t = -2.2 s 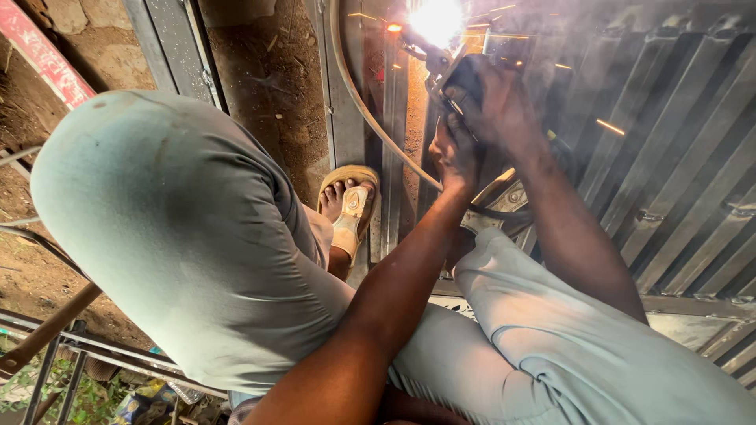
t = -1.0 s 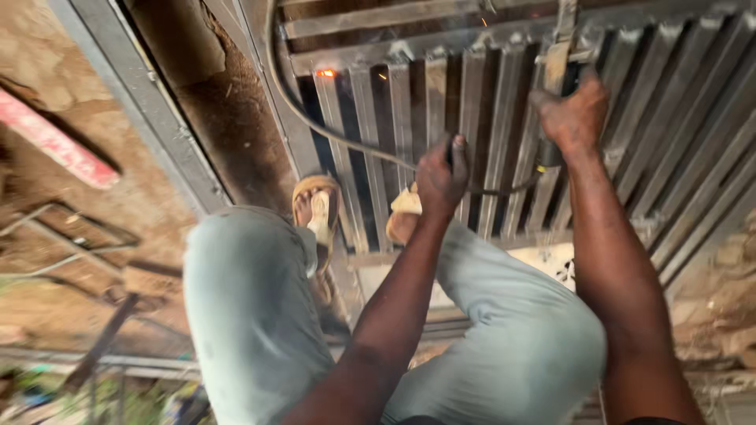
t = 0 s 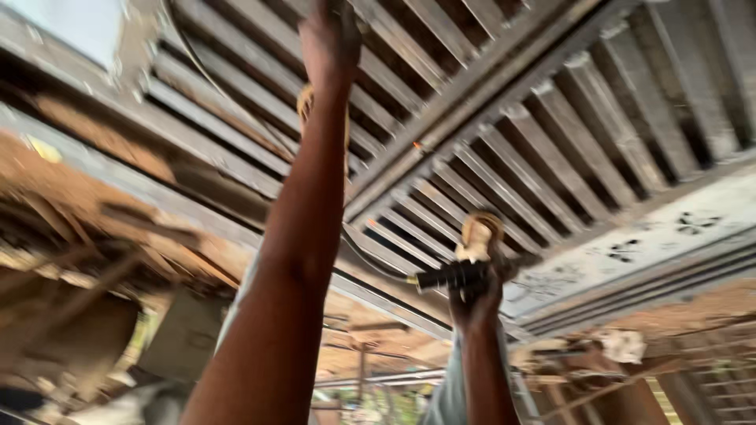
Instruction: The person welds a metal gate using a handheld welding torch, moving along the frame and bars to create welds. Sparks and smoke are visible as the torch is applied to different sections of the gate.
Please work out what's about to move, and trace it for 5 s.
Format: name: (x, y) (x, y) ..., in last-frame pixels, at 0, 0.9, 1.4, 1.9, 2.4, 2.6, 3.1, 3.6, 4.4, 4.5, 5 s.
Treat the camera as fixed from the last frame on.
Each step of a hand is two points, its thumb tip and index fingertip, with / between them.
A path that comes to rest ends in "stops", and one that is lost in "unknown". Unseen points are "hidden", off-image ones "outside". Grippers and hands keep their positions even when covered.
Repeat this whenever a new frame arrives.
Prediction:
black welding electrode holder (torch) with cable: (472, 274) (455, 294) (463, 256) (463, 251) (462, 252) (477, 250) (464, 252) (484, 262) (452, 257) (441, 250) (432, 250)
thin welding electrode rod: hidden hidden (368, 113) (335, 184) (381, 182) (401, 248) (426, 234) (457, 216) (452, 214) (449, 209) (427, 182)
left hand: (339, 9)/(332, 7) (361, 36)/(358, 34) (386, 200)/(379, 213) (346, 230)/(336, 249) (375, 240)/(360, 265) (371, 295)/(361, 285) (397, 268)/(397, 243) (423, 214)/(424, 212) (428, 197)/(428, 198) (428, 192)/(428, 196) (452, 200)/(459, 198)
right hand: (495, 264)/(481, 257) (500, 299)/(464, 275) (487, 260)/(473, 245) (467, 254)/(448, 239) (464, 258)/(449, 240) (472, 276)/(471, 234) (441, 293)/(456, 236) (478, 303)/(479, 242) (438, 287)/(452, 250) (425, 280)/(426, 255) (416, 279)/(415, 266)

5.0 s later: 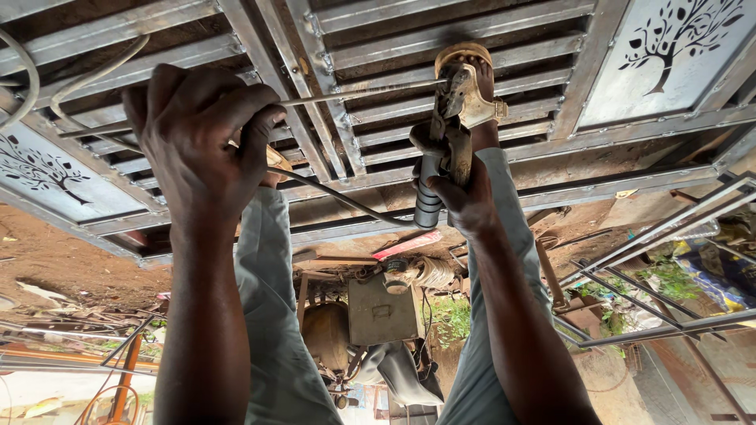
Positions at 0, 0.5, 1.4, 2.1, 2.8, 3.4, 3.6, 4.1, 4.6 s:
black welding electrode holder (torch) with cable: (441, 142) (436, 144) (470, 137) (553, 92) outside outside outside outside outside
thin welding electrode rod: (289, 103) (280, 99) (382, 5) outside outside outside outside outside outside
left hand: (265, 115)/(262, 110) (274, 109)/(274, 98) (366, 56)/(373, 13) (516, 89)/(537, 50) (474, 70)/(462, 16) (534, 56)/outside (536, 72)/outside (566, 67)/outside (561, 69)/outside
right hand: (435, 183)/(429, 170) (432, 183)/(428, 151) (477, 145)/(465, 126) (525, 102)/(546, 75) (464, 1)/outside outside outside outside outside

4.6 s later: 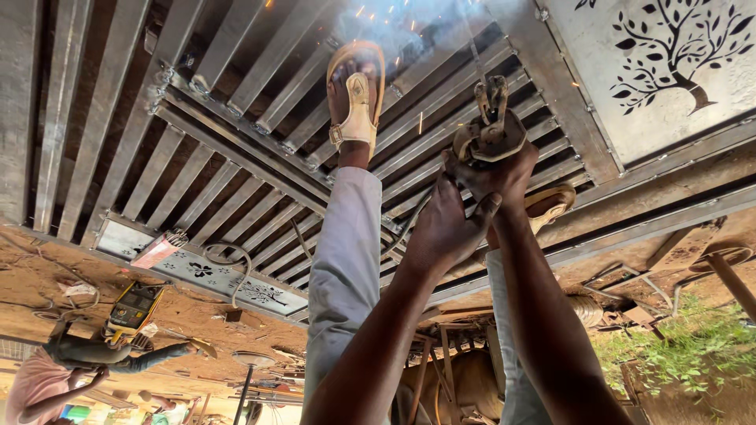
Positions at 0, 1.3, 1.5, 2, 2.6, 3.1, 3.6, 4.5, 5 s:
thin welding electrode rod: (472, 45) (464, 43) (468, 44) (461, 37) (459, 39) (455, 38) (456, 36) (462, 39) (481, 50)
left hand: (498, 199)/(440, 150) (495, 202)/(439, 152) (494, 199)/(453, 149) (491, 201)/(436, 149) (489, 202)/(439, 148) (487, 203)/(427, 156) (490, 202)/(426, 157) (489, 200)/(430, 148) (497, 213)/(447, 151)
right hand: (451, 151)/(483, 125) (444, 158)/(473, 136) (444, 153)/(468, 126) (445, 155)/(477, 117) (445, 152)/(476, 120) (435, 152)/(457, 134) (438, 151)/(462, 132) (447, 144)/(459, 138) (452, 161)/(487, 130)

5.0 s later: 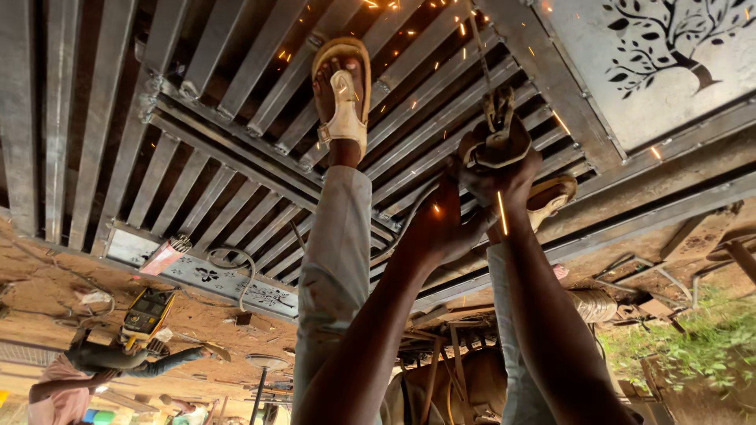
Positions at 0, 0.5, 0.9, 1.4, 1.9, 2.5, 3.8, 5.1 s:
thin welding electrode rod: (480, 47) (464, 45) (466, 47) (469, 49) stops
left hand: (503, 211)/(450, 150) (498, 224)/(441, 164) (509, 223)/(439, 152) (503, 222)/(443, 167) (506, 221)/(439, 158) (503, 221)/(438, 159) (511, 221)/(447, 146) (500, 220)/(450, 162)
right hand: (454, 159)/(489, 128) (447, 159)/(479, 127) (447, 159)/(471, 136) (447, 156)/(469, 138) (447, 159)/(469, 142) (448, 158)/(469, 142) (449, 155)/(476, 132) (447, 160)/(479, 133)

